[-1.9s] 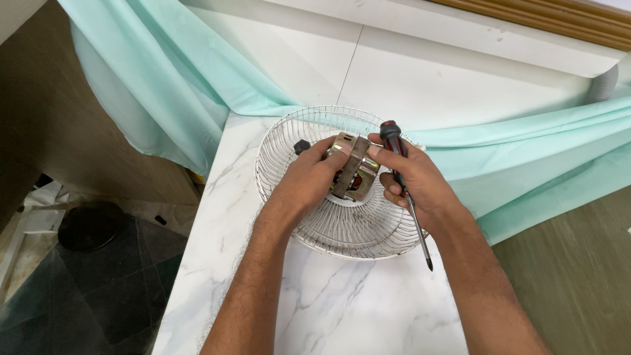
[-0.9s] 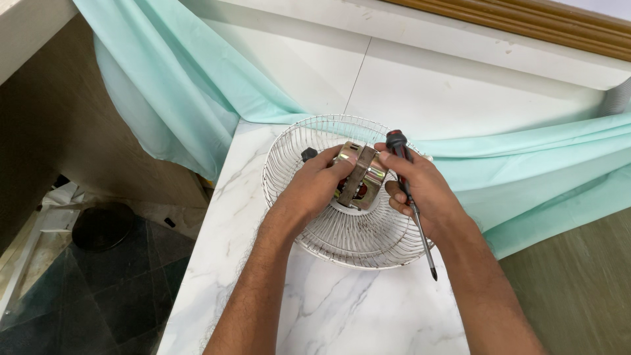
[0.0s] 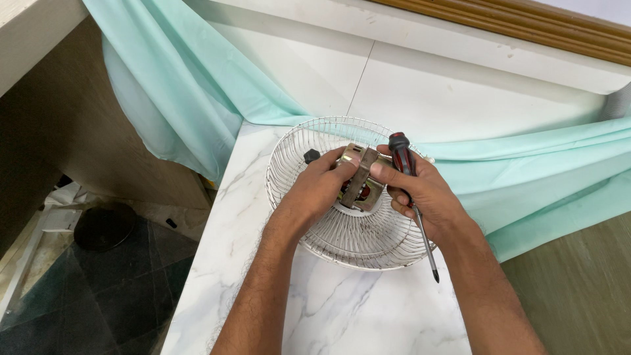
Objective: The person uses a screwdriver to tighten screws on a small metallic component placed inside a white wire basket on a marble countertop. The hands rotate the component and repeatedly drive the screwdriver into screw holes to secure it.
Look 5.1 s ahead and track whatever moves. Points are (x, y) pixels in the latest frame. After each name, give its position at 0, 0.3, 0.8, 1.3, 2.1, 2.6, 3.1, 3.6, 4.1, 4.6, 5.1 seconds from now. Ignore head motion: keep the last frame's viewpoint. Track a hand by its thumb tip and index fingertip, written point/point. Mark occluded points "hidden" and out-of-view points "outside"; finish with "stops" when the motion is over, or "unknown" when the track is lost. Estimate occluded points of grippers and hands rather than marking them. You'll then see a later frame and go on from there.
red and black screwdriver: (411, 196) (411, 197) (410, 196) (409, 196) (412, 196) (412, 195) (414, 195) (428, 184) (412, 175) (423, 176) (413, 180)
left hand: (353, 158)/(347, 154) (353, 158)/(349, 153) (352, 159)/(348, 153) (352, 159)/(348, 153) (353, 153)/(347, 151) (357, 154)/(355, 149) (355, 156)/(348, 150) (354, 154)/(344, 147) (355, 151)/(346, 146) (352, 156)/(346, 135) (340, 147)/(342, 152)
right hand: (374, 167)/(378, 157) (378, 166)/(378, 156) (376, 168)/(377, 155) (376, 167)/(377, 156) (375, 174)/(379, 155) (376, 167)/(379, 154) (380, 164)/(380, 155) (381, 178)/(398, 158) (376, 166)/(386, 153) (377, 166)/(395, 154) (376, 178)/(381, 151)

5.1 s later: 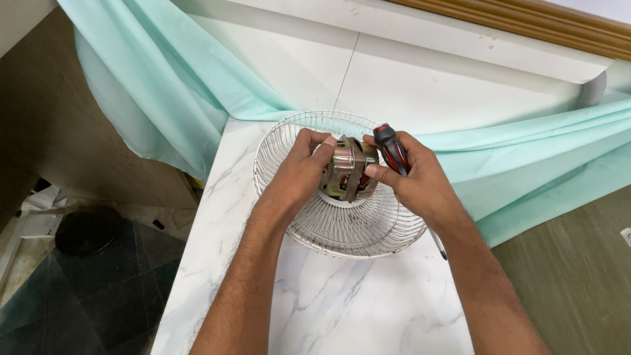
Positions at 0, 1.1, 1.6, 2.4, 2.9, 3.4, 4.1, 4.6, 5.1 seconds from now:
red and black screwdriver: (402, 172) (402, 173) (402, 175) (394, 175) (395, 175) (393, 175) (438, 181) (445, 156) (429, 143)
left hand: (330, 140)/(331, 146) (350, 154)/(317, 139) (350, 146)/(327, 144) (365, 161)/(339, 134) (365, 157)/(340, 129) (358, 161)/(338, 128) (335, 142)/(331, 124) (343, 148)/(330, 126) (338, 149)/(331, 129)
right hand: (366, 170)/(371, 144) (364, 179)/(381, 150) (354, 185)/(375, 141) (350, 188)/(367, 144) (348, 188)/(368, 147) (349, 186)/(366, 148) (453, 130)/(431, 146) (478, 150)/(464, 159) (461, 132)/(446, 143)

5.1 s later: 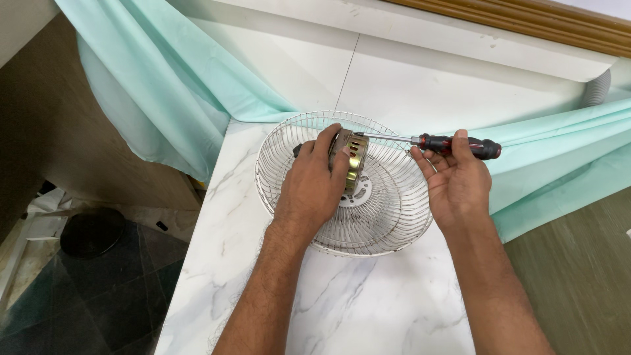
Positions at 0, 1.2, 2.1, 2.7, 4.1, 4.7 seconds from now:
small metal fan motor: (346, 162) (343, 160) (344, 160) (346, 160) (343, 158) (336, 171)
red and black screwdriver: (430, 142) (425, 147) (421, 140) (422, 141) (420, 135) (402, 136)
left hand: (339, 150)/(332, 129) (341, 153)/(328, 126) (345, 155)/(327, 125) (345, 157)/(327, 128) (352, 156)/(325, 126) (345, 169)/(311, 145)
right hand: (463, 131)/(448, 142) (441, 133)/(439, 144) (449, 141)/(441, 133) (449, 139)/(441, 134) (445, 131)/(432, 133) (428, 125)/(417, 131)

